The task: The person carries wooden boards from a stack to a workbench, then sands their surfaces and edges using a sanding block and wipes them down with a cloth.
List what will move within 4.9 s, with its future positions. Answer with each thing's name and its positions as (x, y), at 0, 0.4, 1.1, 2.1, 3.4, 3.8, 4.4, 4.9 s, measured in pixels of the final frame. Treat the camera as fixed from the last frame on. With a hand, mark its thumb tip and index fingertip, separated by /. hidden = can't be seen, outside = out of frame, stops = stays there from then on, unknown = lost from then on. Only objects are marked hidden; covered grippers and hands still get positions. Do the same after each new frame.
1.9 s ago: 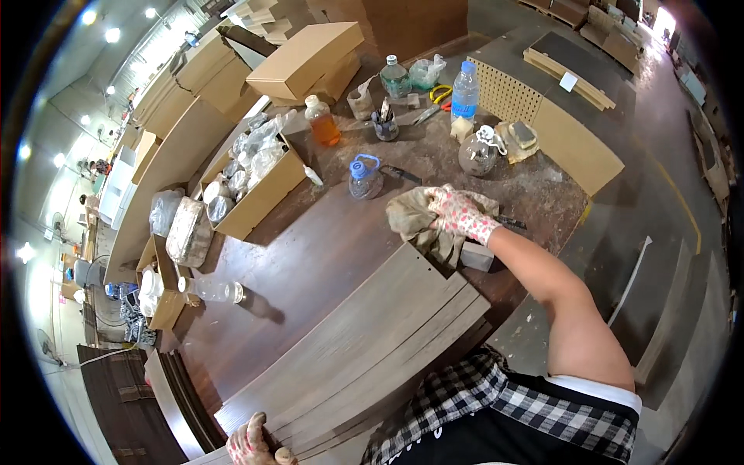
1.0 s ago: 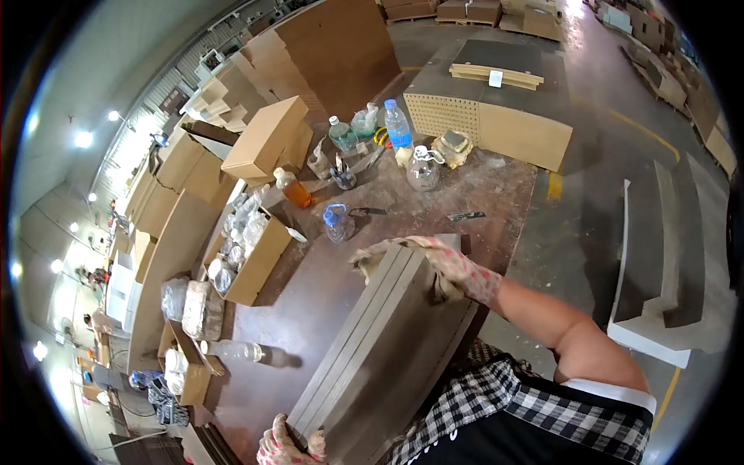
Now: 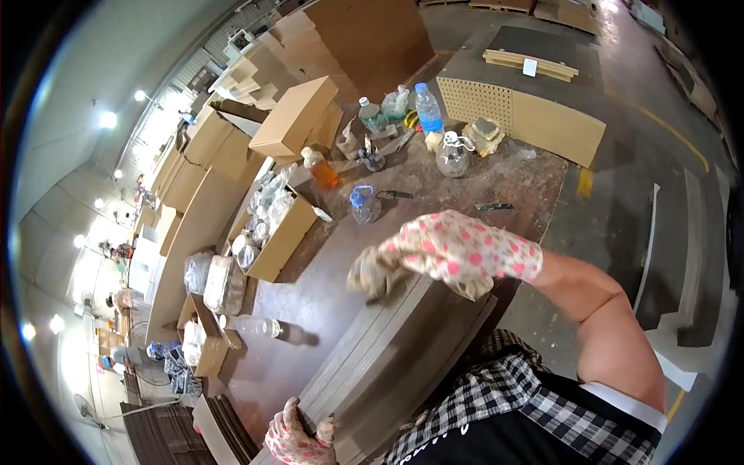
dirty beige cloth: (381, 274) (378, 242) (252, 406) outside outside outside (413, 292) (332, 374)
bunch of grey wooden boards: (378, 355) (370, 358) (302, 439) (322, 437) (294, 451) (297, 451) (366, 411) (371, 439)
left hand: (332, 414)/(289, 399) (343, 415)/(298, 405) (314, 459)/(263, 440) (322, 437)/(298, 424) (307, 448)/(282, 432) (303, 457)/(267, 446) outside/(269, 464) outside
right hand: (402, 262)/(385, 247) (447, 237)/(422, 217) (320, 303)/(315, 264) outside (254, 442)/(246, 443) (300, 418)/(293, 407) (484, 175)/(475, 180) (476, 265)/(466, 261)

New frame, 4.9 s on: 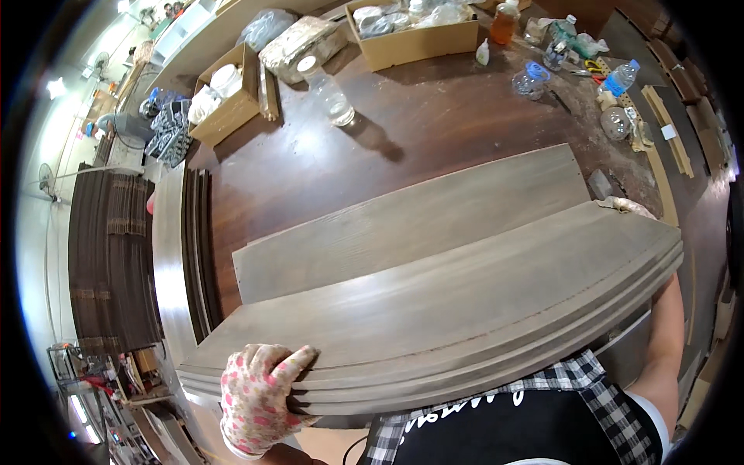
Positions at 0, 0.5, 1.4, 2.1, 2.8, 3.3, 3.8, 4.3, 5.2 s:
dirty beige cloth: (614, 205) (598, 218) (612, 128) (612, 128) (677, 209) (645, 247) (617, 167) (599, 159) (599, 159)
bunch of grey wooden boards: (448, 320) (420, 329) (367, 239) (432, 259) (403, 227) (462, 212) (458, 202) (431, 231) (521, 227)
left hand: (325, 409)/(307, 354) (225, 322)/(218, 330) (150, 305)/(158, 280) (161, 342)/(163, 306) (171, 322)/(174, 286) (184, 286)/(168, 277) (228, 196)/(217, 185) (224, 195)/(217, 188) (226, 197)/(224, 189)
right hand: (621, 214)/(611, 203) (628, 209)/(618, 206) (674, 135)/(655, 119) (669, 185)/(654, 167) (702, 205)/(687, 188) (660, 215)/(651, 206) (591, 174)/(585, 160) (658, 182)/(658, 182) (657, 199)/(661, 201)

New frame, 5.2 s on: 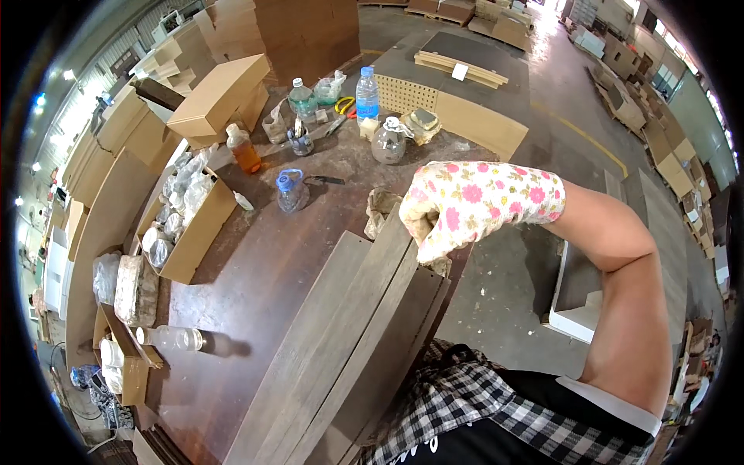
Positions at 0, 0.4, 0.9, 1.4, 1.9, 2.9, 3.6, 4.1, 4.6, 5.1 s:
bunch of grey wooden boards: (349, 355) (346, 358) (332, 375) (323, 404) (346, 350) (336, 390) outside outside outside outside
yellow and grey sanding sponge: (423, 120) (423, 120) (423, 120) (423, 120) (423, 120) hidden outside outside outside outside
left hand: (180, 449)/(175, 440) (181, 451)/(177, 441) (186, 462)/(180, 450) outside/(183, 461) outside/(183, 464) outside outside outside outside outside
right hand: (429, 250)/(439, 240) (431, 238)/(442, 233) (421, 253)/(431, 244) (357, 304)/(379, 293) (439, 102)/(443, 94) unknown

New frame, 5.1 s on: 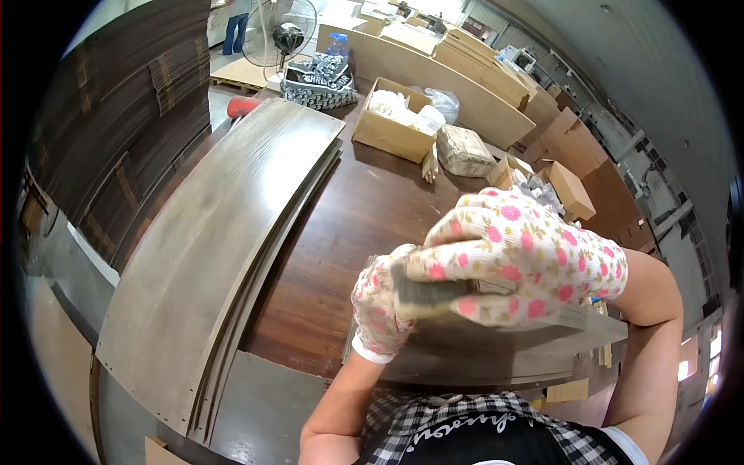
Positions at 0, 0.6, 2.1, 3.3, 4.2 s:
bunch of grey wooden boards: (506, 337) (482, 318) (540, 315) (593, 331) (582, 337)
yellow and grey sanding sponge: (430, 288) (567, 272) (589, 286) (632, 327) (639, 328)
left hand: (430, 297)/(407, 253) (395, 309)/(371, 256) (440, 329)/(459, 322) (593, 343)/(591, 305) (597, 338)/(584, 307)
right hand: (465, 288)/(425, 254) (576, 286)/(588, 258) (581, 305)/(589, 267) (625, 338)/(627, 327) (621, 342)/(623, 327)

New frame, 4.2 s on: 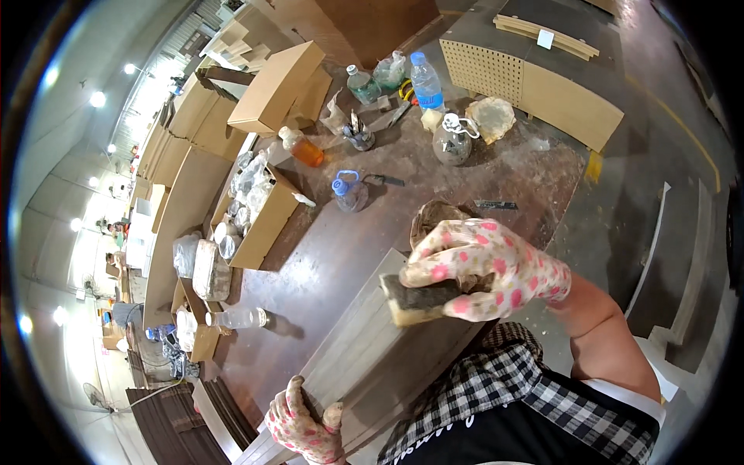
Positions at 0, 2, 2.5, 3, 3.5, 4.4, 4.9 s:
dirty beige cloth: (437, 219) (358, 249) (382, 238) (390, 235) (346, 344) (234, 448) outside
bunch of grey wooden boards: (372, 360) (361, 366) (359, 367) (367, 351) (341, 380) (305, 400) (330, 401)
yellow and grey sanding sponge: (418, 299) (457, 141) (457, 141) hidden hidden hidden hidden
left hand: (345, 402)/(293, 383) (353, 386)/(302, 371) (355, 384)/(302, 370) (360, 374)/(305, 366) outside/(241, 460) (263, 444)/(250, 445) (260, 452)/(252, 443)
right hand: (453, 302)/(416, 273) (391, 292)/(357, 284) (407, 256)/(383, 247) (399, 241)/(372, 208) (350, 368)/(321, 352) (253, 459)/(248, 458) outside

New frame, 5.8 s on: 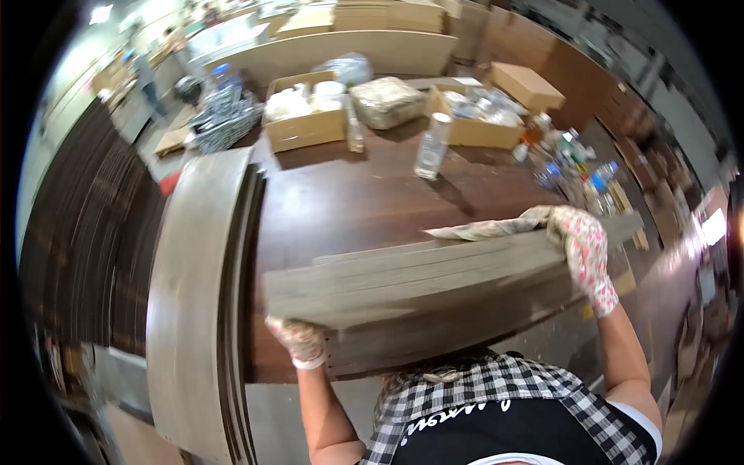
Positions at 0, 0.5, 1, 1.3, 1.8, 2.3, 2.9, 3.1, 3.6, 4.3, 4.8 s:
dirty beige cloth: (511, 226) (617, 223) (589, 257) (601, 273) (606, 260) (585, 248) (511, 236) (497, 244) (415, 284) (603, 264) (604, 219)
bunch of grey wooden boards: (442, 285) (479, 289) (480, 286) (444, 280) (449, 296) (470, 292) (457, 296) stops
left hand: (283, 308)/(287, 289) (218, 324)/(217, 299) (227, 316)/(221, 293) (231, 270)/(238, 266) (276, 281)/(271, 281) (288, 293)/(290, 295) (281, 302)/(283, 290) (268, 339)/(262, 322) (269, 376)/(256, 354) (535, 246)/(531, 238) (592, 220)/(582, 202)
right hand: (558, 239)/(549, 225) (644, 233)/(635, 230) (592, 256)/(587, 250) (605, 237)/(595, 242) (625, 235)/(624, 233) (587, 226)/(588, 215) (496, 285)/(485, 270) (456, 280)/(446, 252) (428, 347)/(407, 331) (606, 248)/(603, 243) (618, 230)/(617, 218)

